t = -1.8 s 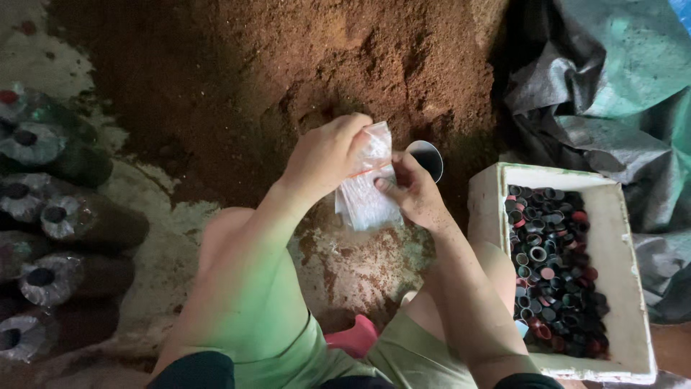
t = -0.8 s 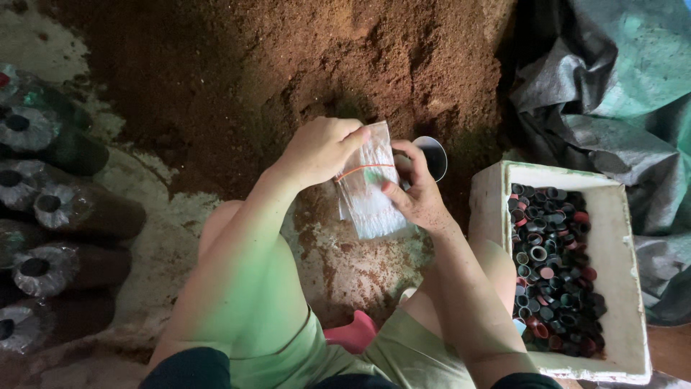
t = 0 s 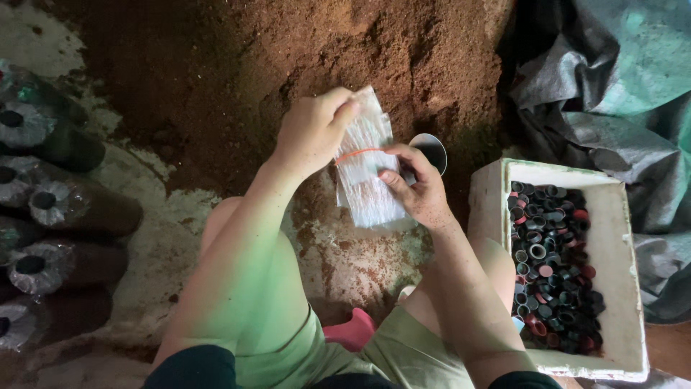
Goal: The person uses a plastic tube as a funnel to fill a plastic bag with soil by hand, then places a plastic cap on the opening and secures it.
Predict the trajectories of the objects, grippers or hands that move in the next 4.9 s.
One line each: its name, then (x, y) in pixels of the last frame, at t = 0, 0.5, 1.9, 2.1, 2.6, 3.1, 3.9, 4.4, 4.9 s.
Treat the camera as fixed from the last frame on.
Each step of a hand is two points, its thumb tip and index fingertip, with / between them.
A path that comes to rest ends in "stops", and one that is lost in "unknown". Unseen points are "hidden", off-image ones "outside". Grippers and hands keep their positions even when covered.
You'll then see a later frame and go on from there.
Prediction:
bundle of clear plastic bags with rubber band: (368, 173) (371, 182) (369, 155) (375, 156) (441, 153) (687, 208) outside (626, 335) (626, 335)
single clear plastic bag: (360, 124) (336, 112) (325, 47) (316, 44) (301, 44) (373, 127) (395, 177) (418, 176) (423, 180)
left hand: (358, 105)/(359, 107) (306, 65)/(306, 95) (295, 65)/(304, 53) (298, 75)/(297, 60) (258, 43)/(256, 36) (355, 105)/(367, 92) (388, 148)/(390, 153) (402, 157)/(397, 159) (404, 189)/(399, 187)
right hand: (381, 178)/(386, 152) (392, 169)/(394, 148) (380, 160)/(391, 138) (387, 159)/(391, 152) (462, 134)/(461, 139) (645, 216)/(632, 203) outside (631, 297)/(643, 292) (443, 185)/(434, 188)

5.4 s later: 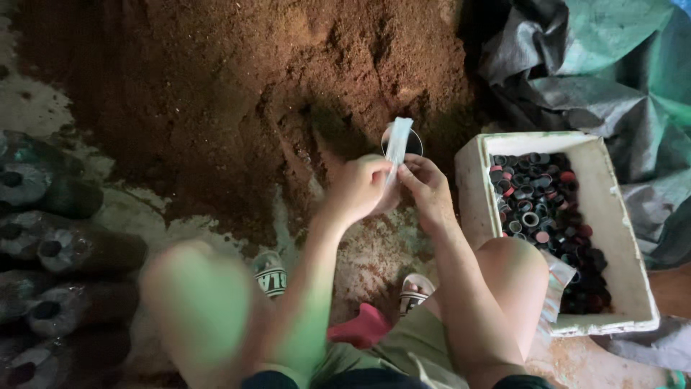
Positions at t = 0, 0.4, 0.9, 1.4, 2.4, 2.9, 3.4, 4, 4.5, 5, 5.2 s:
single clear plastic bag: (394, 162) (397, 187) (405, 185) (401, 170) (406, 145) (387, 176) (389, 171) (379, 191) (383, 187) (396, 175) (423, 154)
left hand: (383, 178)/(391, 181) (390, 193)/(380, 173) (376, 184)/(376, 181) (391, 193)/(387, 204) (382, 195)/(386, 198) (330, 182)/(373, 186) (382, 191)/(381, 180) (399, 191)/(401, 192) (389, 183)/(394, 188) (360, 179)/(364, 179) (379, 191)/(390, 187)
right hand: (400, 167)/(404, 158) (405, 182)/(406, 183) (437, 170)/(438, 177) (437, 167)/(435, 181) (425, 171)/(423, 173) (420, 172)/(415, 176) (412, 176)/(417, 162) (391, 192)/(395, 189) (394, 192)/(394, 190) (421, 171)/(415, 177) (457, 163)/(447, 170)

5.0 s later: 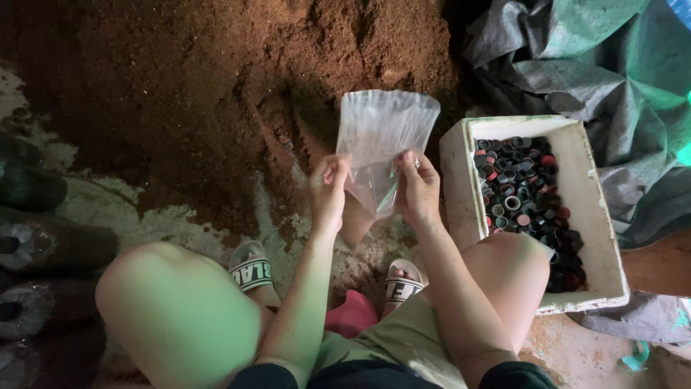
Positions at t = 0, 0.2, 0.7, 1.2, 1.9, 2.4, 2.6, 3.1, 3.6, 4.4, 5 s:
single clear plastic bag: (380, 157) (408, 135) (440, 139) (412, 142) (380, 162) (361, 166) (333, 166) (292, 173) (268, 160) (338, 196) (395, 208)
grey plastic tube: (390, 135) (390, 135) (390, 135) (390, 135) (390, 135) (390, 135) (390, 135) (367, 133) (364, 141) (358, 156) (355, 164)
left hand: (343, 161)/(347, 161) (363, 173)/(374, 169) (362, 183)/(362, 188) (362, 182)/(365, 181) (372, 176)/(377, 183) (330, 167)/(337, 166) (314, 164)/(321, 169) (270, 168)/(277, 173) (244, 164)/(256, 175) (327, 199)/(327, 205) (344, 225)/(349, 217)
right hand: (405, 152)/(399, 159) (441, 144)/(431, 151) (485, 135)/(474, 142) (445, 139)/(432, 138) (424, 156)/(409, 160) (408, 152)/(405, 154) (390, 157)/(395, 149) (355, 163)/(375, 156) (370, 163)/(395, 166) (393, 151)/(395, 120) (466, 139)/(463, 146)

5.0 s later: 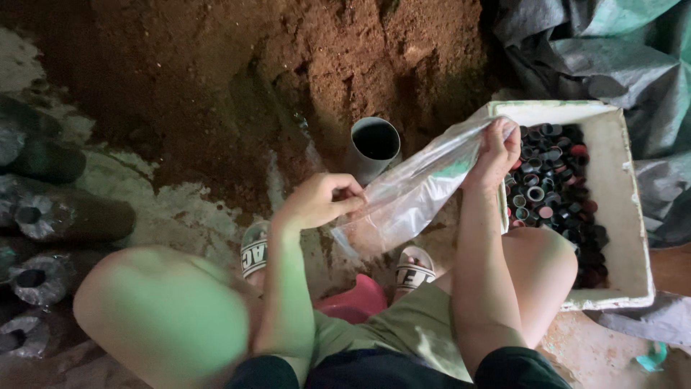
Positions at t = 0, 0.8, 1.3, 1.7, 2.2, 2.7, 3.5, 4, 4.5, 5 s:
single clear plastic bag: (416, 192) (381, 252) (351, 225) (359, 214) (388, 225) (376, 240) (367, 253) (373, 259) (377, 260) (360, 273)
grey plastic tube: (373, 149) (373, 149) (373, 149) (382, 133) (374, 146) (367, 166) (361, 177) (359, 178) (360, 181) (350, 172)
left hand: (362, 207)/(367, 199) (367, 179)/(374, 183) (348, 147)/(350, 146) (358, 132)/(360, 132) (346, 150)/(349, 145) (342, 167)/(342, 157) (341, 172)/(343, 171) (351, 167)/(345, 176) (352, 176)/(344, 184) (354, 177)/(331, 179)
right hand: (498, 121)/(493, 129) (396, 151)/(393, 158) (403, 159)/(400, 155) (403, 148)/(409, 143) (404, 147)/(395, 144) (389, 154)/(382, 156) (377, 155)/(373, 163) (375, 162)/(373, 165) (377, 168)/(376, 168) (356, 173)/(374, 161)

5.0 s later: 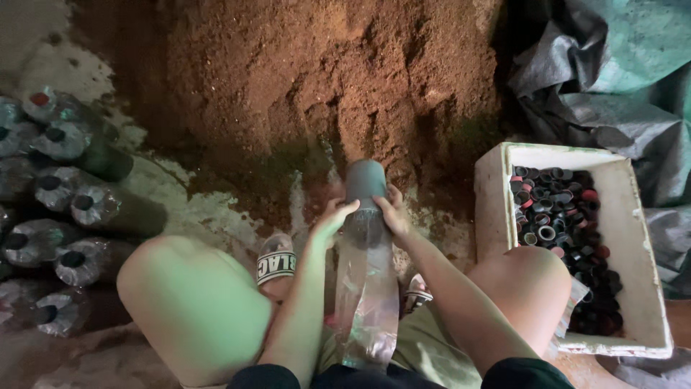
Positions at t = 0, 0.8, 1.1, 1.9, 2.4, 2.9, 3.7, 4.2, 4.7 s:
single clear plastic bag: (367, 290) (367, 298) (366, 277) (357, 231) (359, 210) (348, 178) (341, 139) (341, 146) (347, 148)
grey plastic tube: (366, 190) (358, 201) (360, 175) (356, 145) (353, 129) (344, 104) (336, 63) (345, 68) (352, 61)
left hand: (369, 197)/(348, 199) (382, 254)/(341, 215) (370, 204)/(345, 181) (372, 175)/(340, 148) (369, 161)/(332, 137) (357, 139)/(325, 110) (350, 101)/(316, 70) (360, 103)/(337, 82) (365, 98)/(332, 89)
right hand: (371, 194)/(388, 185) (351, 221)/(380, 208) (355, 190)/(383, 182) (343, 154)/(375, 150) (340, 139)/(369, 132) (333, 112)/(363, 103) (326, 76)/(354, 57) (333, 75)/(360, 51) (350, 87)/(362, 68)

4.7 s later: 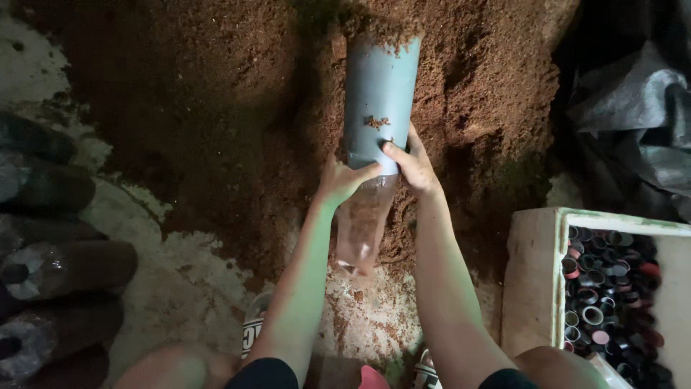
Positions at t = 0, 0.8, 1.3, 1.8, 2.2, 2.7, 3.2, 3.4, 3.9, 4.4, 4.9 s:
single clear plastic bag: (365, 221) (370, 220) (368, 251) (427, 334) (406, 312) (406, 304) (402, 272) (404, 256) (396, 243) (383, 221) (410, 213)
grey plastic tube: (380, 103) (387, 101) (421, 125) (421, 241) (400, 212) (400, 193) (398, 165) (398, 152) (388, 142) (391, 113) (448, 116)
left hand: (395, 164)/(348, 130) (397, 189)/(351, 128) (413, 220)/(370, 147) (442, 272)/(411, 281) (404, 247)/(369, 244) (403, 230)/(384, 229) (400, 204)/(375, 202) (402, 191)/(375, 189) (393, 186)/(363, 175) (395, 177)/(354, 142) (434, 187)/(392, 129)
right hand: (375, 145)/(393, 110) (386, 167)/(402, 107) (409, 212)/(404, 160) (421, 262)/(421, 280) (396, 245)/(418, 240) (387, 216)/(413, 214) (388, 187)/(413, 184) (386, 173)/(409, 169) (378, 161)/(391, 160) (372, 151)/(394, 125) (413, 174)/(458, 121)

